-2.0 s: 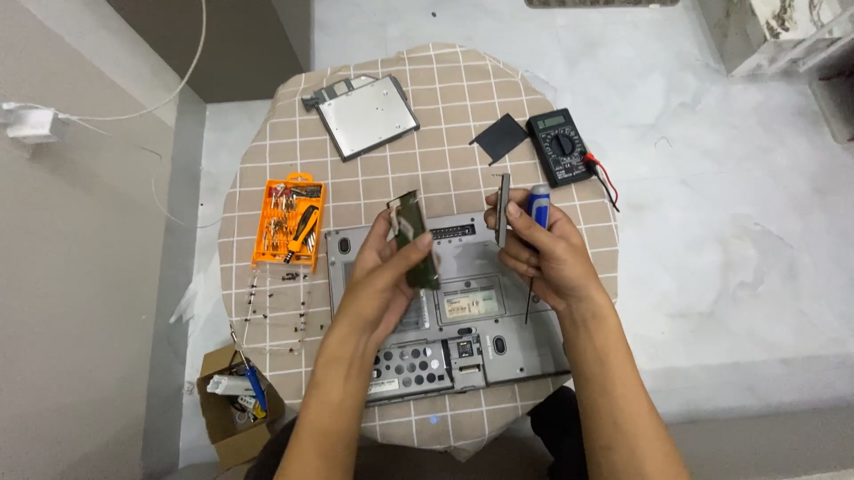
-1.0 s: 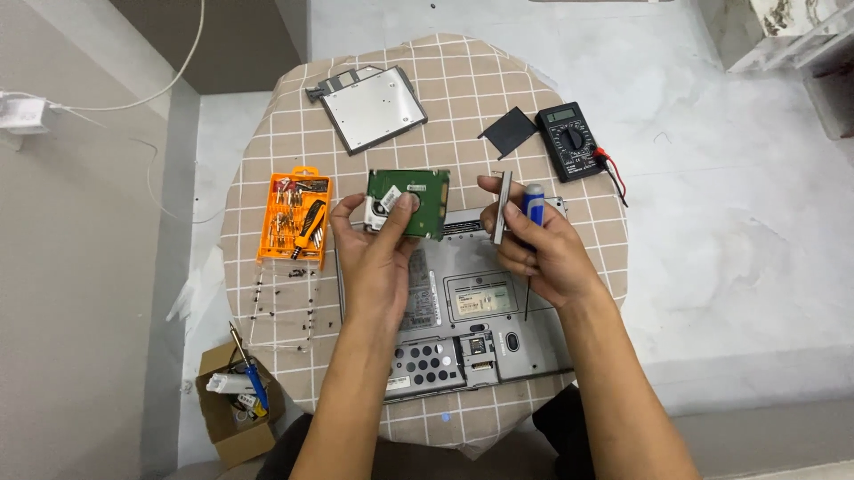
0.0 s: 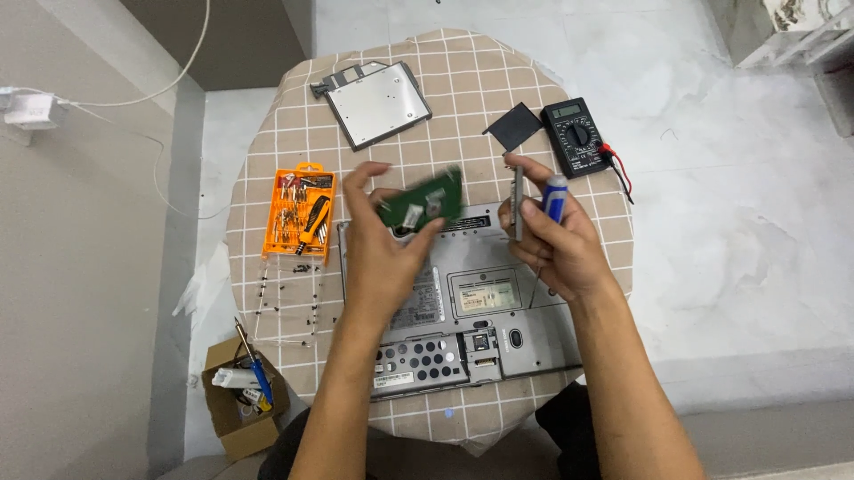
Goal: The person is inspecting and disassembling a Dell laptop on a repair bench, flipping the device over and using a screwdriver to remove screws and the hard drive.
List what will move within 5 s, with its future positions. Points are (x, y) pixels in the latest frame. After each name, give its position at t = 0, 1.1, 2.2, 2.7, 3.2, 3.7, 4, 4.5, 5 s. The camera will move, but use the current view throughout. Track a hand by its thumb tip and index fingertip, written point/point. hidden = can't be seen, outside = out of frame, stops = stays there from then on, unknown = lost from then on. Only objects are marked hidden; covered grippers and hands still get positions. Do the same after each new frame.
2.5-inch hard drive: (422, 204) (447, 231) (443, 229) (444, 229) (449, 234) stops
gray hard drive bezel: (518, 203) (507, 214) (485, 217) (484, 218) (487, 219) (485, 224) (487, 222) (484, 221) (478, 221)
blue-handled screwdriver: (552, 211) (540, 220) (530, 219) (527, 218) (527, 218) (524, 220) (530, 222) (527, 221) (519, 220)
left hand: (442, 228)/(380, 167) (472, 274)/(457, 188) (454, 262)/(458, 190) (454, 261)/(455, 188) (460, 271)/(461, 192) (452, 270)/(456, 194) (443, 253)/(458, 192) (450, 258)/(463, 191) (463, 271)/(456, 193)
right hand: (524, 205)/(510, 157) (511, 218)/(498, 188) (491, 217)/(491, 212) (490, 216)/(489, 211) (491, 214)/(488, 211) (491, 221)/(486, 216) (493, 223)/(488, 214) (490, 221)/(486, 212) (482, 220)/(483, 220)

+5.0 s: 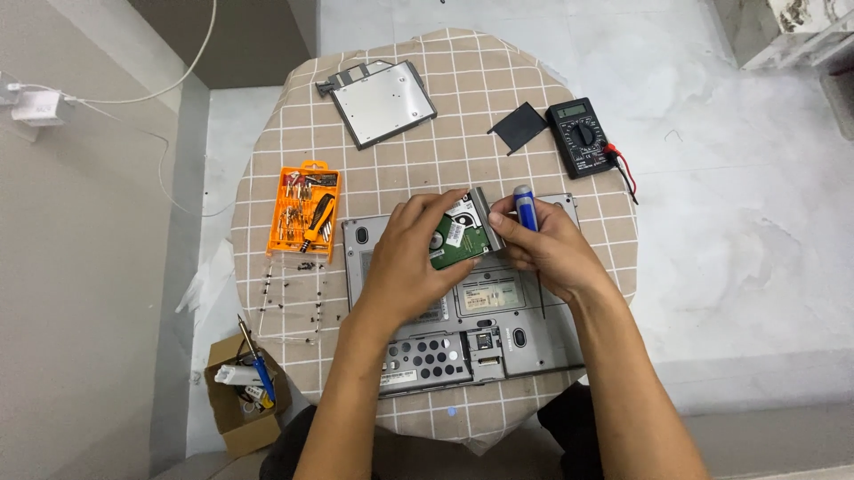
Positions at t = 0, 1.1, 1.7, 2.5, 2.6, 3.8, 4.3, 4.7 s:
2.5-inch hard drive: (456, 233) (456, 243) (308, 241) (156, 282) (154, 278) (222, 274) (305, 256) (321, 257)
gray hard drive bezel: (486, 219) (485, 225) (301, 183) (131, 227) (129, 224) (197, 226) hidden hidden
blue-handled screwdriver: (527, 217) (523, 214) (515, 236) (379, 290) (372, 296) (416, 248) (465, 215) (473, 212)
tiny screw: hidden hidden hidden hidden (294, 343) (333, 280) (376, 232) (384, 228)
left hand: (471, 267)/(464, 190) (488, 265)/(471, 211) (324, 241)/(292, 182) (147, 255)/(139, 232) (142, 251)/(139, 230) (164, 239)/(184, 195) (358, 245)/(350, 224) (369, 236)/(365, 227)
right hand: (490, 217)/(490, 218) (496, 208)/(480, 205) (528, 173)/(495, 202) (373, 269)/(379, 280) (361, 289)/(368, 290) (426, 223)/(415, 239) (495, 185)/(468, 202) (503, 184)/(474, 199)

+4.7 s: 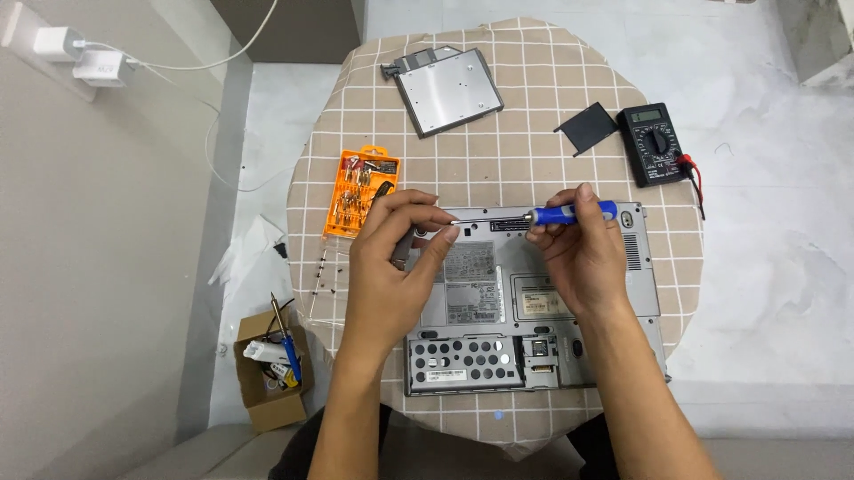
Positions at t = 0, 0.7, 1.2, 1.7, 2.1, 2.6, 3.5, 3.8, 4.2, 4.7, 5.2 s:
2.5-inch hard drive: (404, 249) (440, 284) (431, 279) (430, 277) (442, 268) (438, 242) (479, 264) (485, 272) (484, 272) (475, 252) (468, 243)
gray hard drive bezel: hidden (409, 239) (403, 238) (407, 235) (423, 226) (434, 195) (463, 204) (469, 212) (467, 211) (466, 200) (461, 197)
blue-handled screwdriver: (550, 215) (546, 223) (546, 224) (540, 227) (566, 210) (583, 222) (602, 217) (611, 214) (609, 215) (596, 225) (593, 225)
tiny screw: (451, 223) (443, 217) (443, 217) (437, 216) (459, 188) (464, 216) (485, 204) (502, 198) (500, 199) (476, 222) (475, 218)
left hand: (457, 232)/(451, 222) (439, 228)/(442, 217) (441, 225)/(442, 216) (461, 231)/(449, 198) (469, 269)/(430, 193) (473, 224)/(449, 183) (468, 222)/(474, 161) (482, 238)/(480, 157) (482, 242)/(479, 157) (473, 219)/(466, 147) (476, 217)/(463, 146)
right hand: (588, 188)/(551, 201) (571, 207)/(545, 209) (561, 216)/(548, 211) (541, 228)/(540, 216) (573, 215)/(563, 198) (589, 211)/(583, 210) (617, 208)/(602, 206) (632, 205)/(612, 202) (629, 206)/(610, 203) (610, 218)/(601, 217) (599, 215)/(594, 215)

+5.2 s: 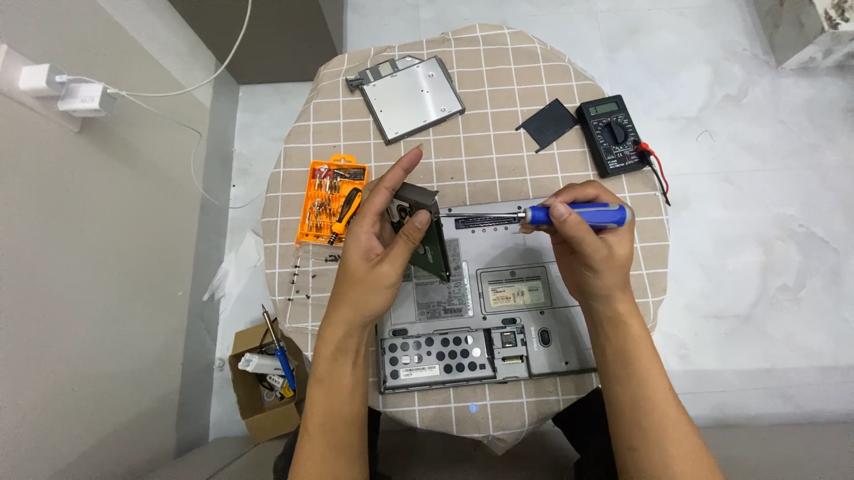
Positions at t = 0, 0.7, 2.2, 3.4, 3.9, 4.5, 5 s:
2.5-inch hard drive: (424, 239) (400, 229) (387, 231) (395, 227) (398, 213) stops
gray hard drive bezel: (414, 195) (392, 189) (379, 185) (390, 186) (392, 172) (397, 174) (399, 176)
blue-handled screwdriver: (551, 215) (536, 223) (509, 220) (512, 214) (516, 202) stops
left hand: (430, 213)/(412, 147) (416, 211)/(401, 161) (404, 204)/(399, 173) (412, 204)/(408, 176) (414, 187)/(409, 158) (420, 189)/(418, 163) (420, 191)/(420, 168)
right hand: (555, 205)/(553, 205) (516, 239)/(529, 218) (508, 238)/(521, 214) (524, 207)/(519, 216) (523, 216)/(533, 191) (525, 208)/(532, 196) (526, 208)/(529, 202)

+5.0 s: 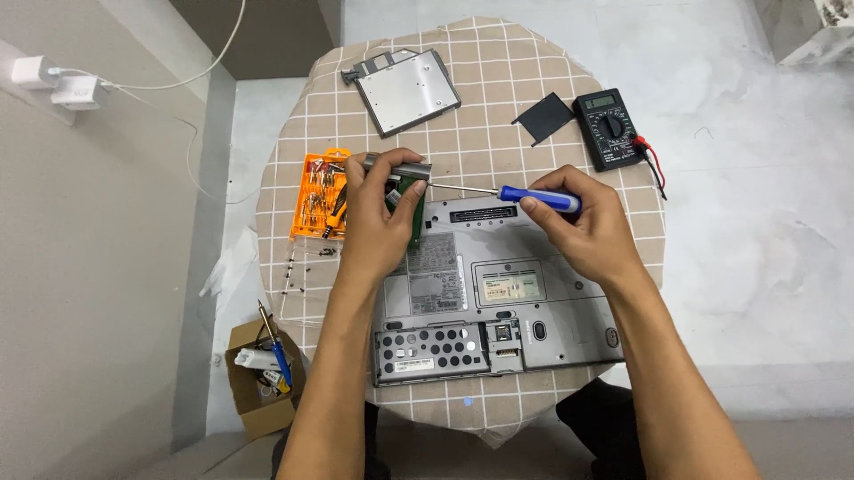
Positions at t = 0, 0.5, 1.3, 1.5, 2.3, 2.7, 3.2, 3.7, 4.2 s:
2.5-inch hard drive: (403, 207) (407, 201) (457, 246) (455, 249) (455, 250) (455, 271) (475, 279) (459, 254) (444, 250)
gray hard drive bezel: (398, 168) (391, 153) (476, 207) (481, 220) (477, 224) (478, 245) (493, 266) (482, 234) (464, 215)
blue-handled screwdriver: (522, 196) (555, 175) (533, 205) (509, 218) (518, 215) (512, 225) (512, 237) (522, 218) (527, 201)
left hand: (419, 184)/(419, 160) (396, 159)/(394, 137) (494, 248)/(484, 179) (488, 264)/(485, 180) (481, 264)/(496, 183) (478, 282)/(509, 188) (498, 331)/(523, 192) (488, 279)/(489, 168) (483, 246)/(481, 170)
right hand: (525, 200)/(528, 195) (552, 183)/(553, 174) (490, 215)/(492, 193) (475, 238)/(471, 209) (475, 234)/(471, 217) (480, 248)/(478, 238) (483, 263)/(483, 261) (479, 254)/(477, 231) (471, 223)/(476, 204)

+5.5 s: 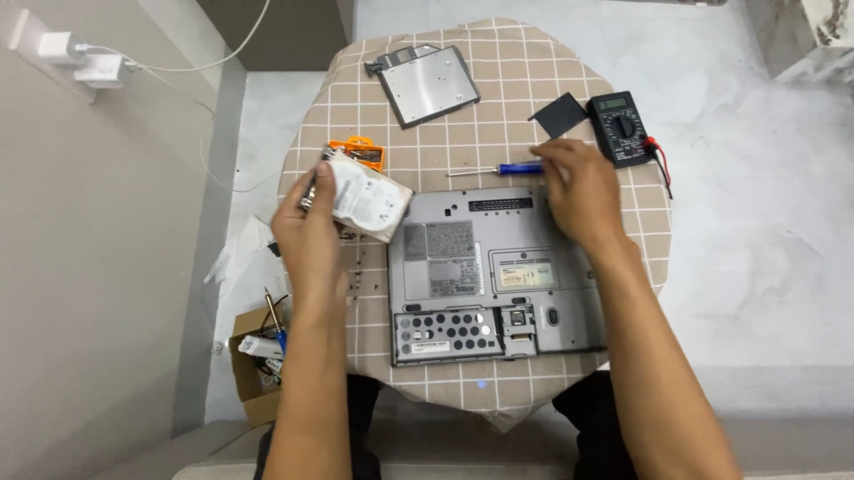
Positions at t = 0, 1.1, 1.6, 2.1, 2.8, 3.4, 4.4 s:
2.5-inch hard drive: (363, 196) (430, 154) (455, 160) (461, 147) stops
gray hard drive bezel: (316, 180) (392, 153) (422, 156) (430, 137) stops
blue-handled screwdriver: (510, 168) (594, 135) (609, 137) (500, 169) (377, 225) (392, 213) (402, 208)
left hand: (326, 166)/(331, 165) (407, 156)/(390, 138) (432, 165)/(421, 140) (286, 177)/(278, 146) (275, 244)/(278, 237) (298, 244)/(303, 235) (330, 238)/(331, 220)
right hand: (546, 162)/(531, 152) (588, 146)/(601, 129) (598, 154)/(607, 145) (512, 176)/(518, 151) (383, 226)/(389, 215) (401, 211)/(413, 198) (415, 202)/(424, 192)

